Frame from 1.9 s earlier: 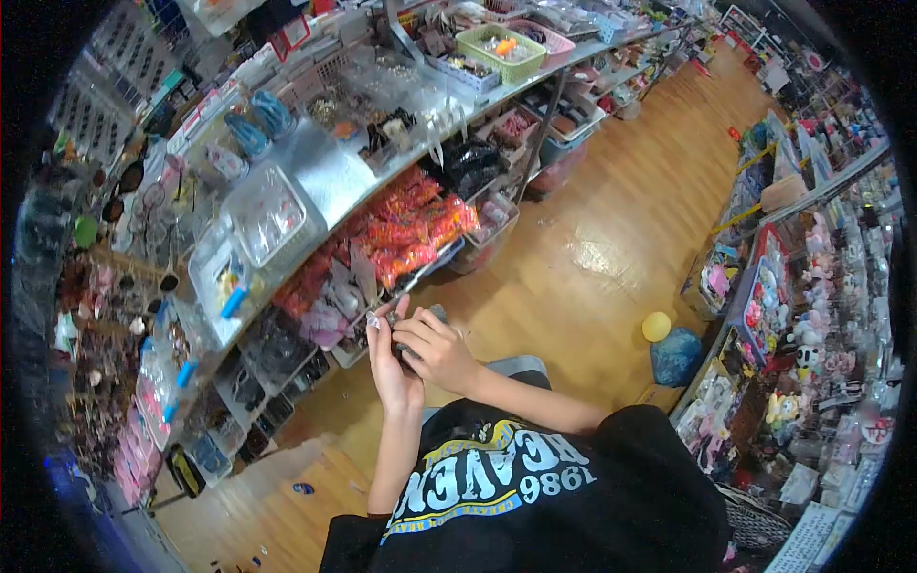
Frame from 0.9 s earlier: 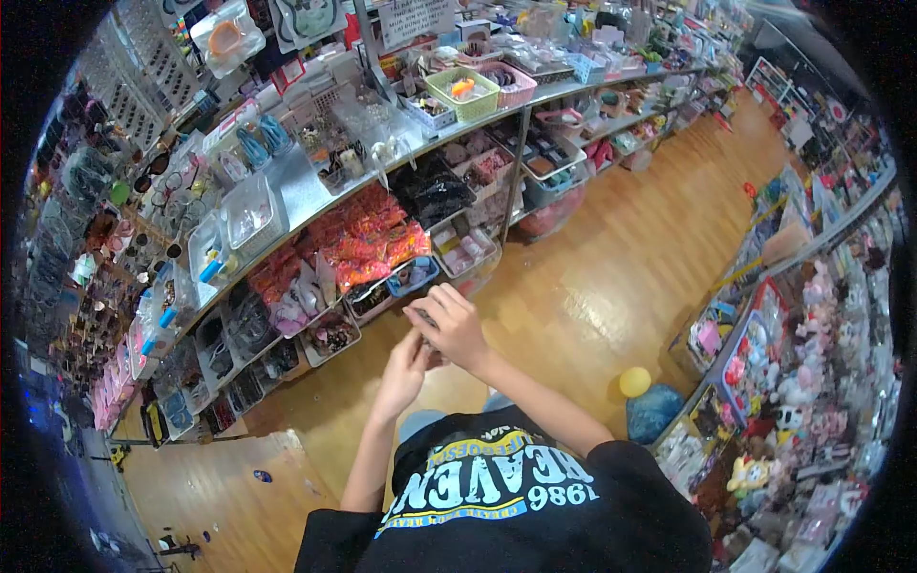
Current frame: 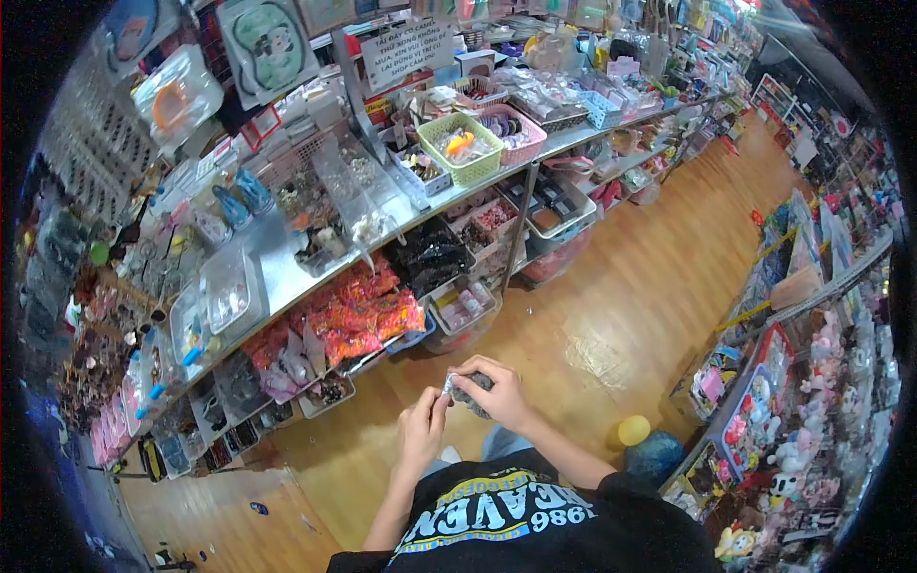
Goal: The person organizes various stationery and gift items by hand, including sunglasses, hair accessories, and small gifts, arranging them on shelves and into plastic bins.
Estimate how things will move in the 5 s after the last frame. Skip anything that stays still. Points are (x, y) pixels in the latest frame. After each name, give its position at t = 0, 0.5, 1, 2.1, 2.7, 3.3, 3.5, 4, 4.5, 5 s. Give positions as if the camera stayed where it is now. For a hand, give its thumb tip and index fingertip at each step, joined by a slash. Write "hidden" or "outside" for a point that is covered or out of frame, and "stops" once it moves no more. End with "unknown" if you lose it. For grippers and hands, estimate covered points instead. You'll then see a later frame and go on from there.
gray cleaning cloth: (474, 393) (528, 234) (493, 242) (462, 248) (310, 469) (197, 430) (210, 399) (202, 395) (195, 388) (190, 391)
small packaged hair clip: (449, 384) (515, 199) (620, 91) hidden hidden hidden hidden hidden hidden hidden
card of black hair pins: hidden hidden hidden hidden hidden (183, 322) (178, 321) (178, 323) (143, 316) (142, 317)
left hand: (443, 397)/(445, 404) (541, 249)/(516, 231) (475, 239)/(471, 236) (433, 253)/(446, 249) (291, 475)/(293, 468) (189, 385)/(198, 387) (198, 355)/(212, 357) (195, 357)/(206, 355) (187, 357)/(201, 356) (181, 355)/(197, 356)
right hand: (456, 380)/(456, 372) (533, 194)/(534, 193) (623, 91)/(626, 94) (461, 259)/(447, 229) (329, 476)/(308, 465) (197, 331)/(198, 315) (191, 331)/(197, 314) (193, 328)/(204, 323) (170, 323)/(167, 310) (192, 320)/(185, 311)

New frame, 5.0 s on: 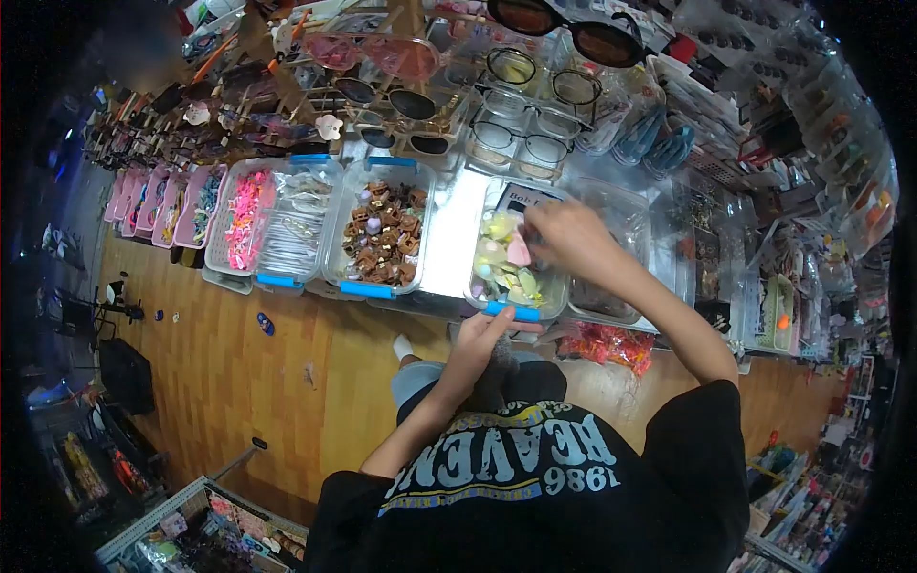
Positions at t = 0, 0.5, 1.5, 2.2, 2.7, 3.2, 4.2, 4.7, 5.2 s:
gray cleaning cloth: (494, 375) (447, 353) (512, 381) (658, 239) (639, 234) (635, 250) (536, 399) (524, 366) (487, 366)
blue-latched clear bin of pastel hair clips: (519, 254) (508, 252) (501, 246) (480, 246) stops
clear tub of bagged accessories: (613, 265) (613, 265) (613, 265) (613, 265) (570, 254) (554, 263) stops
left hand: (512, 307)/(534, 325) (432, 363)/(426, 328) (467, 305)/(485, 290) (550, 349)/(568, 334) (536, 332)/(542, 317) (466, 364)/(479, 341) (123, 229)/(120, 221) (135, 245)/(130, 223) (149, 253)/(141, 235)
right hand: (537, 246)/(535, 222) (452, 392)/(446, 343) (575, 371)/(562, 361) (660, 254)/(649, 246) (665, 236)/(660, 229) (638, 255)/(641, 232) (543, 394)/(563, 378) (532, 361)/(556, 350) (499, 358)/(515, 344)

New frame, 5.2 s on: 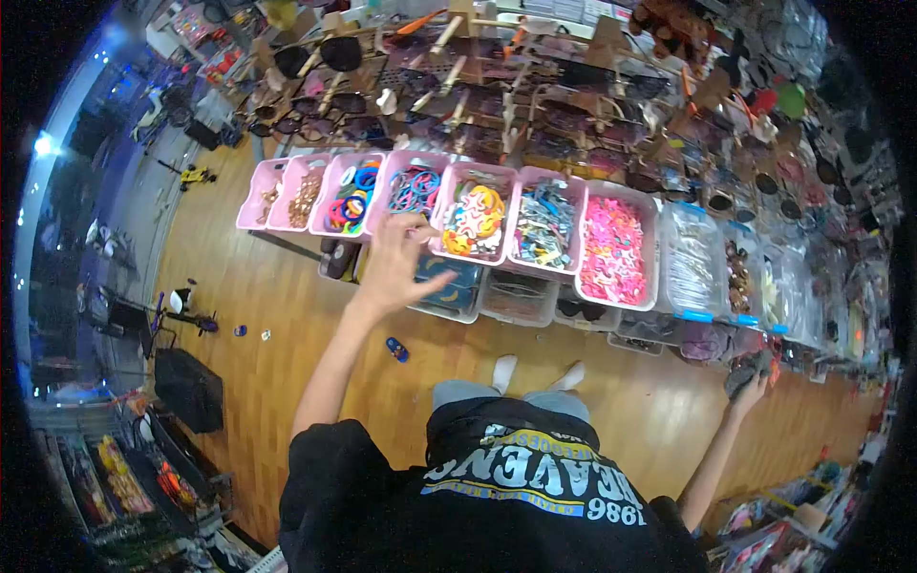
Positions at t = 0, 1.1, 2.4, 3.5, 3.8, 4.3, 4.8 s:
gray cleaning cloth: (745, 374) (619, 337) (797, 340) (793, 275) (815, 365) (831, 368) (842, 305)
left hand: (444, 266)/(433, 237) (565, 291)/(572, 274) (774, 336)/(781, 320) (800, 358)/(804, 344) (828, 332)/(828, 312) (817, 315)/(814, 297) (801, 326)/(807, 300)
right hand: (759, 365)/(761, 356) (623, 332)/(635, 320) (812, 330)/(808, 324) (792, 285)/(791, 268) (817, 363)/(818, 351) (838, 355)/(839, 351) (842, 305)/(849, 298)

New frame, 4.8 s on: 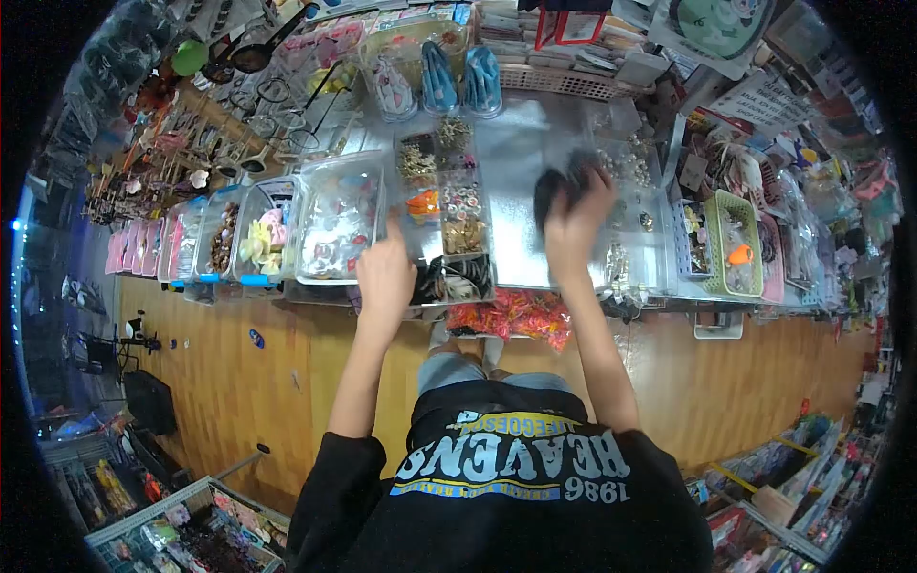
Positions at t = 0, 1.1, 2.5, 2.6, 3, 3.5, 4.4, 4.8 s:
gray cleaning cloth: (559, 189) (692, 275) (596, 119) (577, 106) (579, 202) (636, 346) (574, 231) (555, 411)
clear organizer tray with pearl clips: (626, 208) (630, 214) (512, 208) stops
left hand: (396, 257)/(388, 212) (583, 305)/(601, 276) (478, 325)/(478, 301) (473, 321)/(481, 298) (490, 292)/(490, 255) (468, 117)/(448, 114) (473, 343)/(471, 313) (550, 421)/(554, 379)
right hand: (562, 190)/(588, 168) (696, 262)/(704, 257) (589, 142)/(598, 121) (567, 127)/(569, 107) (581, 221)/(570, 207) (655, 340)/(647, 333) (576, 249)/(569, 235) (558, 409)/(553, 393)

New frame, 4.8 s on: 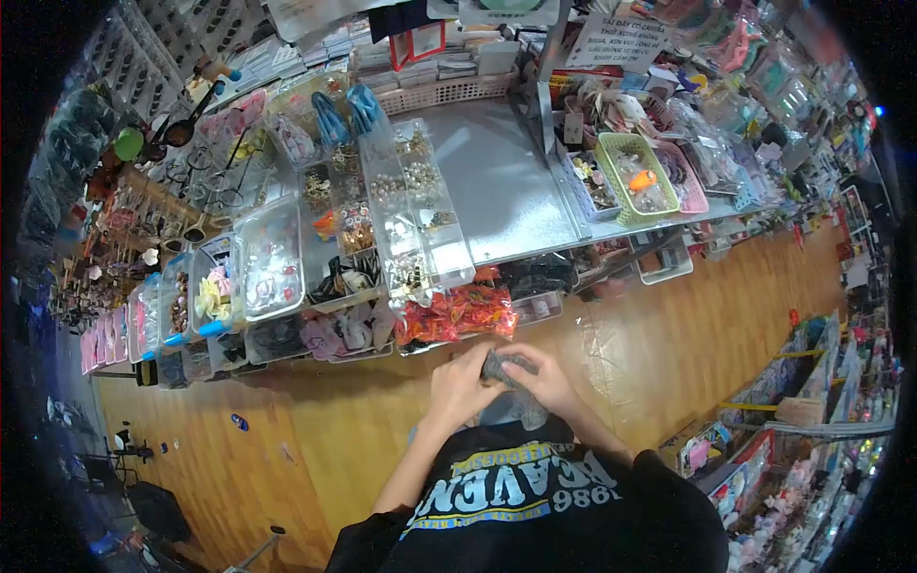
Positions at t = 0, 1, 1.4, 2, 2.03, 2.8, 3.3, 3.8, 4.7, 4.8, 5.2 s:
gray cleaning cloth: (504, 372) (654, 254) (642, 253) (645, 264) (646, 266) (563, 173) (541, 106) (464, 161) (556, 252) (589, 224) (590, 172)
small lavender basket of hair clips: (592, 183) (592, 183) (596, 185) (497, 226) (493, 226) (477, 228) (478, 226) (478, 226) (461, 175) (459, 166) (460, 164)
green basket with orange item: (636, 178) (637, 177) (634, 177) (632, 185) (633, 185) (489, 132) (475, 104) stops
left hand: (504, 385)/(492, 344) (603, 220)/(607, 205) (601, 215)/(606, 205) (505, 264)/(510, 258) (502, 264)/(507, 258) (484, 272)/(483, 260) (465, 132)/(460, 116) (460, 132)/(448, 129) (472, 214)/(475, 164) (466, 207)/(470, 157) (500, 197)/(505, 151)
right hand: (503, 367)/(495, 356) (663, 218)/(650, 229) (649, 210)/(629, 220) (649, 227)/(631, 236) (650, 228)/(630, 237) (540, 127)/(547, 144) (533, 101)/(547, 90) (466, 173)/(454, 155) (574, 250)/(569, 248) (593, 214)/(589, 212) (581, 164)/(580, 157)

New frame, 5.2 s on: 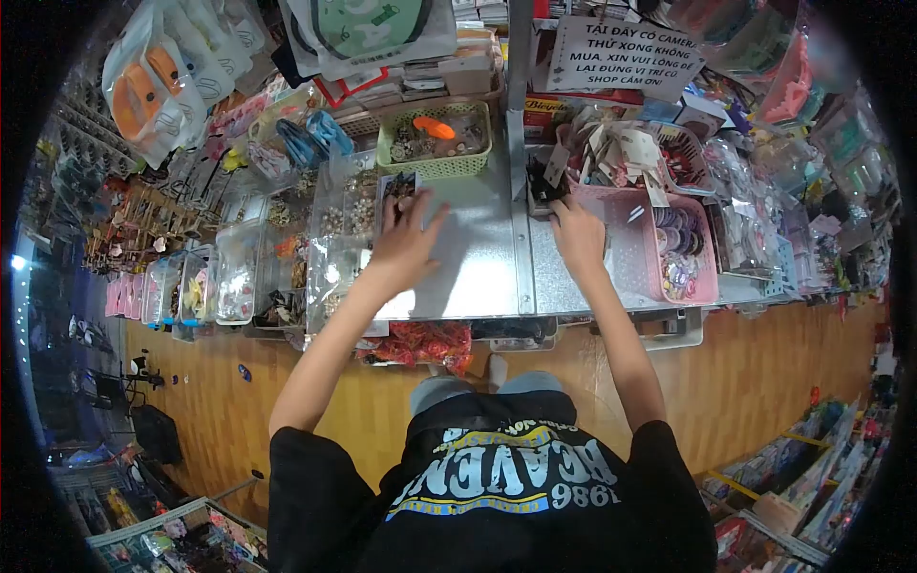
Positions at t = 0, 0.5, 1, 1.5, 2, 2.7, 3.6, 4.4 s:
gray cleaning cloth: (563, 229) (580, 282) (540, 267) (530, 238) (630, 239) (609, 187) (468, 280) (463, 334)
small white box of black clips: (546, 182) (553, 231) (496, 237) (468, 226) (446, 203) (442, 206) (442, 206) (416, 294)
small white accessory card: (556, 166) (556, 166) (513, 212) (499, 182) (628, 197) (602, 138) stops
left hand: (433, 253)/(442, 203) (545, 234)/(521, 225) (480, 258)/(471, 226) (469, 250)/(450, 216) (438, 241)/(441, 227) (470, 274)/(458, 245) (444, 275)/(443, 246) (431, 347)/(438, 330)
right hand: (553, 218)/(554, 208) (569, 277)/(564, 268) (533, 225)/(541, 217) (512, 197)/(516, 193) (645, 214)/(650, 209) (593, 170)/(619, 159) (480, 311)/(473, 283) (460, 343)/(450, 301)

